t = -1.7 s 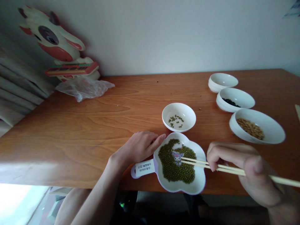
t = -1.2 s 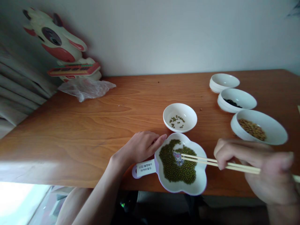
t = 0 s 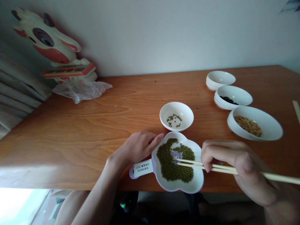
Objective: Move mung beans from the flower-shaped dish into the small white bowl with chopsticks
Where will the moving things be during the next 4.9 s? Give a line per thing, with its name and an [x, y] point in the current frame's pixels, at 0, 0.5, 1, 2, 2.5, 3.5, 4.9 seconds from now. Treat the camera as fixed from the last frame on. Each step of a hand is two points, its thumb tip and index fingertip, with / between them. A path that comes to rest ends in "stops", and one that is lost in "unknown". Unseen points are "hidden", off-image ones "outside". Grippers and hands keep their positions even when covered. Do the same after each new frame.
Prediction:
pair of wooden chopsticks: [239, 171] [237, 171] [239, 172] [244, 172] [246, 172] [245, 173] [243, 176]
right hand: [246, 164]/[214, 178] [237, 161]/[212, 176] [247, 165]/[214, 178] [236, 161]/[212, 174] [231, 161]/[213, 174] [238, 162]/[215, 176] [233, 167]/[215, 180]

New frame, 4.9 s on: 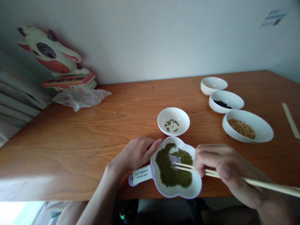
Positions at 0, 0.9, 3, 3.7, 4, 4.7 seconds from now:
pair of wooden chopsticks: [233, 178] [235, 173] [225, 182] [223, 177] [221, 178] [217, 179]
right hand: [223, 170]/[211, 184] [250, 169]/[215, 180] [257, 181]/[225, 193] [253, 172]/[215, 183] [244, 174]/[213, 184] [237, 176]/[209, 185]

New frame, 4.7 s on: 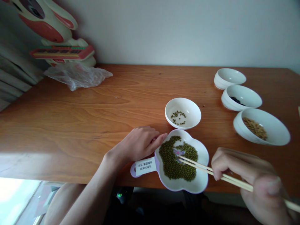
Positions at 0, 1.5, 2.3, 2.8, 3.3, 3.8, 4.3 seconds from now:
pair of wooden chopsticks: [237, 182] [277, 147] [292, 194] [279, 191] [275, 190] [296, 185] [286, 178]

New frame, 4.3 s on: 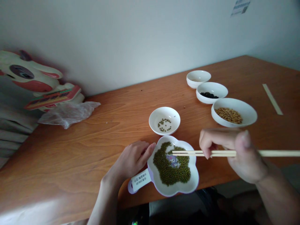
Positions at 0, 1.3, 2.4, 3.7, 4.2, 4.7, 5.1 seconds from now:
pair of wooden chopsticks: [233, 154] [229, 163] [221, 141] [225, 167] [224, 164] [214, 132] [219, 162]
right hand: [249, 137]/[211, 160] [220, 157]/[204, 170] [253, 126]/[205, 147] [222, 163]/[207, 173] [213, 157]/[205, 171] [269, 110]/[204, 135] [241, 154]/[216, 171]

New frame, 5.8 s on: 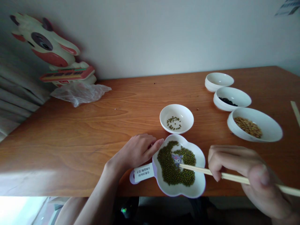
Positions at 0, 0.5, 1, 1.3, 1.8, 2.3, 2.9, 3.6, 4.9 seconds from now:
pair of wooden chopsticks: [239, 179] [238, 179] [238, 178] [239, 176] [241, 140] [238, 176] [236, 175] [237, 172] [231, 170]
right hand: [262, 175]/[222, 185] [250, 176]/[216, 184] [251, 178]/[217, 184] [263, 175]/[220, 183] outside/[236, 141] [293, 179]/[232, 183] [284, 184]/[227, 183] [275, 175]/[222, 176] [253, 166]/[214, 174]

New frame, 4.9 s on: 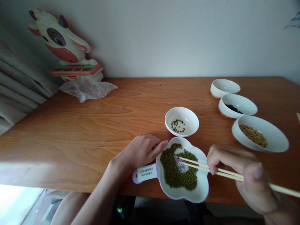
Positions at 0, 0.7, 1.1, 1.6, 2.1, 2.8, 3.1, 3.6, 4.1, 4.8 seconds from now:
pair of wooden chopsticks: [238, 177] [241, 177] [248, 148] [282, 187] [270, 192] [268, 168] [262, 159] [256, 194] [260, 194] [258, 187]
right hand: [263, 175]/[219, 180] [264, 172]/[222, 181] outside/[242, 146] outside/[252, 186] [270, 179]/[230, 187] outside/[240, 167] outside/[240, 160] outside/[238, 197] [278, 196]/[232, 194] [287, 189]/[233, 190]

